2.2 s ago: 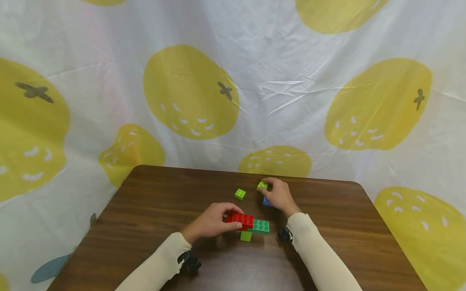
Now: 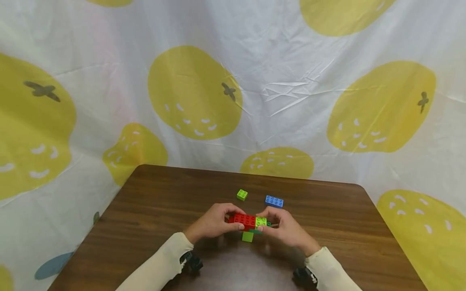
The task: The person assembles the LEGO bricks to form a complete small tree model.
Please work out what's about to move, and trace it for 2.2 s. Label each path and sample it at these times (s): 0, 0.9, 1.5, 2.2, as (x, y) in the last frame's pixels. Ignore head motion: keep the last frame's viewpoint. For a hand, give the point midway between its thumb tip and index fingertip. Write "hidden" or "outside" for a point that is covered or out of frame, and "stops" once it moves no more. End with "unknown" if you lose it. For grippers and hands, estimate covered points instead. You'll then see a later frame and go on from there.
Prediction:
blue rectangular LEGO brick: (275, 201) (274, 201) (274, 201) (263, 199)
right hand: (258, 220) (270, 194) (273, 197) (261, 197)

